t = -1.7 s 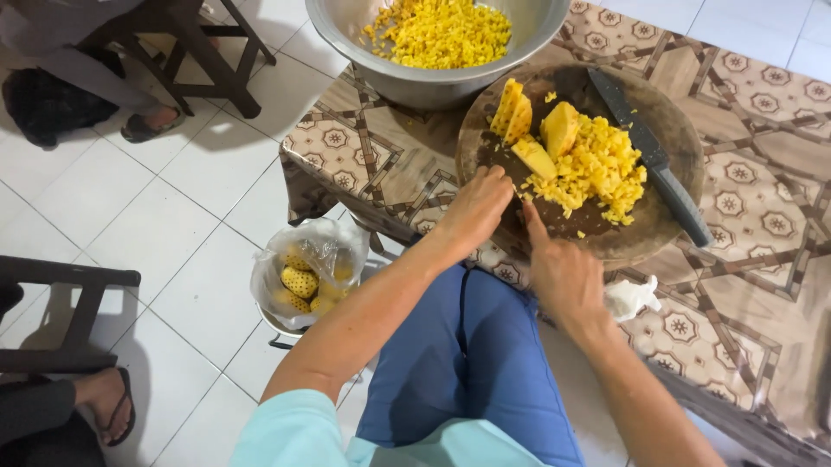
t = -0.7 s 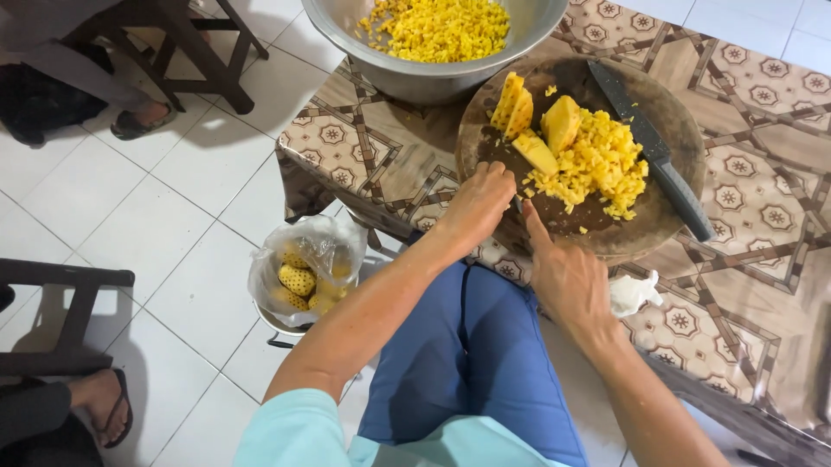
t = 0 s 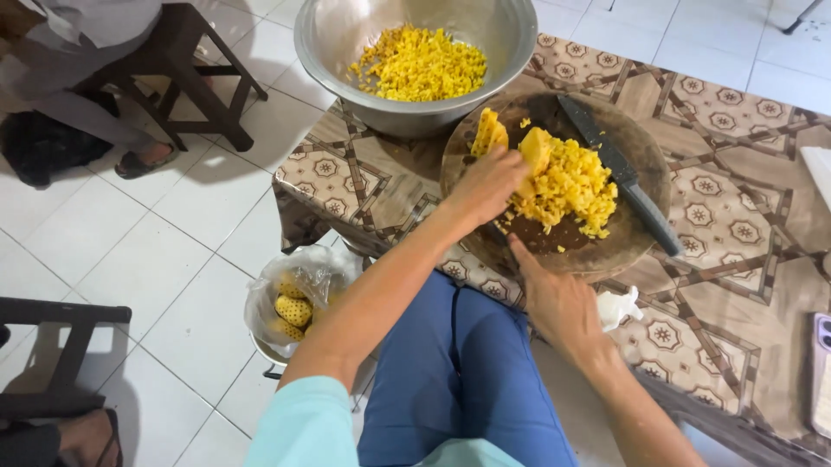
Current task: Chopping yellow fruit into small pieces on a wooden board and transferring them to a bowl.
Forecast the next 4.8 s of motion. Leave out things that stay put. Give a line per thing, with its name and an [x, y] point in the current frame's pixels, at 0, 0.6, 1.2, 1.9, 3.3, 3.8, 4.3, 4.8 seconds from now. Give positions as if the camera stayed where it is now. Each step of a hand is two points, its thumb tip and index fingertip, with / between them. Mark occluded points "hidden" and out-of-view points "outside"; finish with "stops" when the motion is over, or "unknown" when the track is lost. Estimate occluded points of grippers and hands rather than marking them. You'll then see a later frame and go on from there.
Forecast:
small black-handled knife: [504, 231] [534, 228] [559, 212] [564, 199] [575, 193] [587, 195] [644, 210] [601, 192]
thick yellow pineapple chunk: [535, 149] [536, 150] [535, 140] [534, 127] stops
left hand: [502, 193]/[514, 183] [503, 191]/[523, 185] [533, 158]/[550, 158] [518, 166]/[533, 141] [547, 238]/[574, 183] [583, 245]/[594, 179] [577, 201]/[563, 131] [599, 245]/[611, 185]
right hand: [527, 274]/[508, 242] [573, 267]/[552, 241] [611, 249]/[584, 230] [605, 241]/[577, 212] [591, 218]/[623, 160] [601, 216]/[645, 150] [646, 221]/[682, 184] [612, 215]/[652, 161]

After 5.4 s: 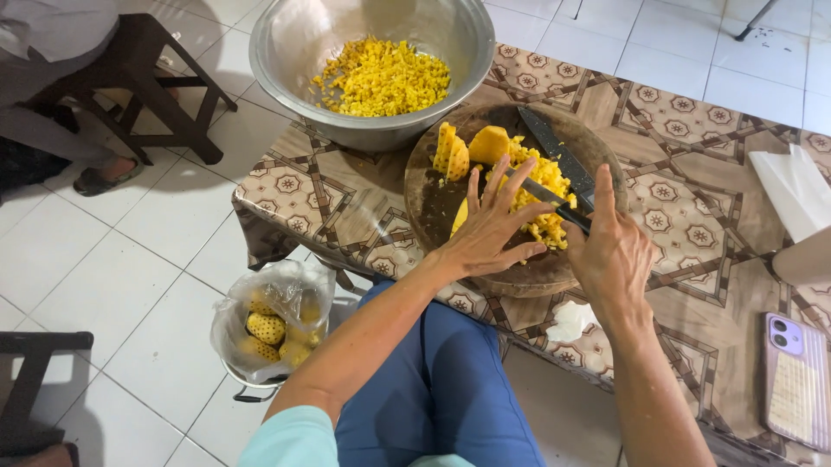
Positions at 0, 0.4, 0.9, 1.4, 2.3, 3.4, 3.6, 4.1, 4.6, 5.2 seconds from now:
small black-handled knife: [556, 204] [552, 210] [554, 200] [587, 236] [497, 241] [474, 228] [474, 231] [477, 229] [483, 234] [488, 237]
flat yellow pineapple slice: [462, 217] [462, 217] [462, 217] [465, 221] [468, 227] [456, 236] [454, 237] [456, 234] [464, 235] [459, 230]
left hand: [550, 245]/[558, 208] [552, 232]/[552, 176] [561, 256]/[570, 198] [530, 197]/[525, 152] [485, 255]/[474, 211] [473, 231]/[470, 217] [470, 232]/[469, 218] [468, 230]/[468, 218] [471, 227]/[471, 213] [463, 222]/[465, 213]
right hand: [572, 229]/[605, 171] [563, 233]/[595, 179] [571, 219]/[573, 189] [605, 263]/[609, 235] [516, 281]/[505, 243] [487, 270]/[483, 230] [493, 276]/[484, 233] [489, 279]/[481, 233] [493, 283]/[489, 235] [501, 278]/[496, 242]

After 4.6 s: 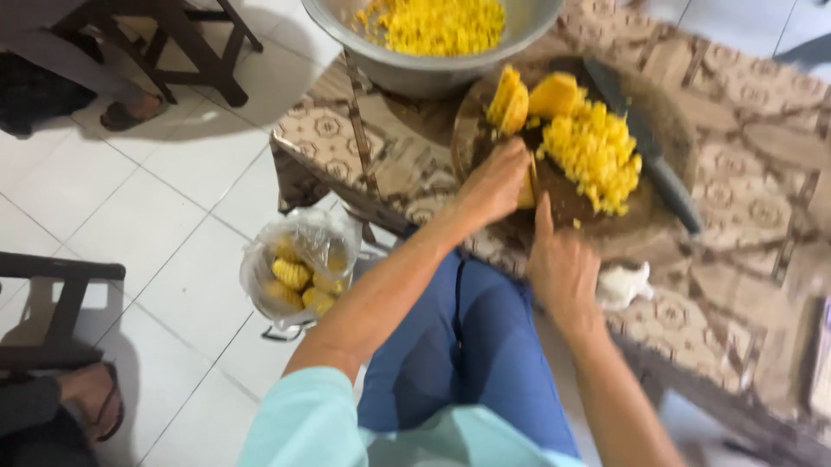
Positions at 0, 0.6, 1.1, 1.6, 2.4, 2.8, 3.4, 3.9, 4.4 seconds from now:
small black-handled knife: [540, 192] [550, 195] [537, 194] [533, 184] [530, 189] [535, 196] [551, 239] [593, 250] [584, 222]
left hand: [521, 185]/[524, 170] [517, 178]/[520, 169] [517, 179]/[514, 173] [516, 177]/[514, 171] [515, 176]/[515, 172] [521, 176]/[516, 173] [516, 179]/[513, 174] [520, 184]/[548, 166] [529, 200]/[523, 176]
right hand: [545, 244]/[546, 193] [560, 238]/[557, 200] [545, 238]/[540, 202] [533, 233]/[536, 189] [533, 232]/[531, 193] [537, 244]/[538, 197] [575, 287]/[566, 248] [613, 284]/[609, 244] [599, 276]/[596, 235]

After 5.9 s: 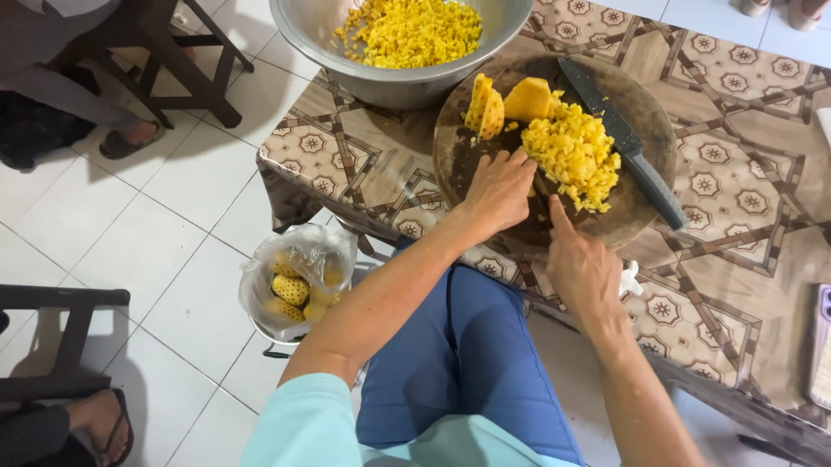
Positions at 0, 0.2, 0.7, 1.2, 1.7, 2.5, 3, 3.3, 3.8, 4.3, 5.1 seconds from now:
small black-handled knife: [551, 198] [549, 204] [543, 204] [540, 196] [541, 201] [535, 192] [533, 194] [537, 196] [534, 190] stops
left hand: [517, 195]/[528, 175] [518, 196]/[528, 178] [517, 198]/[525, 180] [519, 200]/[528, 180] [514, 198]/[524, 180] [510, 197]/[517, 185] [509, 196]/[519, 182] [508, 196]/[517, 182] [504, 195]/[512, 182] [506, 200]/[518, 183] [498, 200]/[508, 188]
right hand: [566, 238]/[559, 200] [565, 253]/[555, 208] [561, 258]/[552, 211] [555, 247]/[545, 201] [557, 246]/[551, 207] [549, 243]/[540, 198] [546, 243]/[537, 203] [554, 236]/[546, 199] [550, 229]/[542, 195] [539, 245]/[533, 195] [546, 228]/[541, 193]

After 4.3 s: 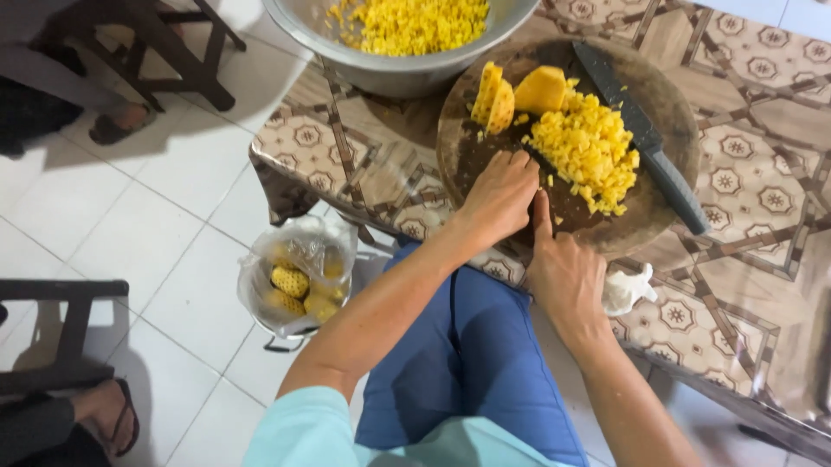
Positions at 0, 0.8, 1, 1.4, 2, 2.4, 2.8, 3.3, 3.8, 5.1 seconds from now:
small black-handled knife: [539, 192] [542, 193] [542, 207] [537, 196] [539, 192] [529, 199] [532, 205] [537, 200] [524, 200] [526, 202]
left hand: [516, 200]/[529, 182] [507, 201]/[517, 188] [509, 202]/[519, 189] [506, 200]/[515, 184] [504, 201]/[513, 188] [506, 197]/[515, 186] [503, 202]/[514, 188] [502, 198]/[510, 185] [499, 203]/[510, 191] [498, 207]/[507, 188]
right hand: [552, 252]/[546, 199] [560, 236]/[555, 197] [555, 245]/[550, 209] [558, 240]/[548, 198] [556, 234]/[551, 193] [540, 254]/[531, 201] [553, 246]/[542, 204] [545, 240]/[541, 200] [535, 254]/[525, 203] [538, 256]/[530, 206]

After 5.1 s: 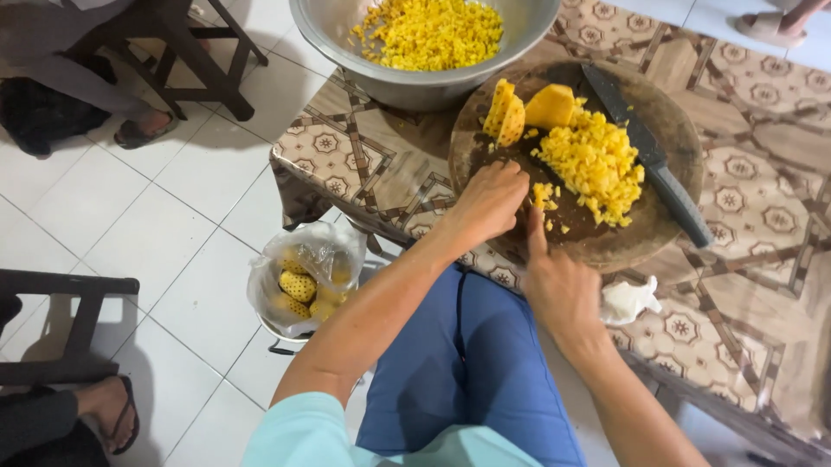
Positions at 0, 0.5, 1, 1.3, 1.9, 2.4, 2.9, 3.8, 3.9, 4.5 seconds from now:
small black-handled knife: [532, 208] [533, 210] [539, 211] [568, 202] [559, 206] [568, 209] [565, 218] [568, 209] [557, 213] [573, 210]
left hand: [505, 214]/[514, 196] [510, 214]/[517, 194] [507, 218]/[514, 191] [500, 191]/[510, 169] [505, 185]/[504, 179] [534, 207]/[532, 205] [526, 201]/[533, 196] [524, 201]/[534, 200] [526, 203]/[535, 200] [532, 205]/[540, 195]
right hand: [543, 260]/[536, 211] [540, 264]/[532, 212] [554, 264]/[542, 213] [579, 238]/[586, 199] [579, 254]/[572, 219] [594, 252]/[583, 215] [591, 273]/[573, 224] [592, 266]/[578, 215] [580, 268]/[564, 221] [591, 261]/[579, 216]

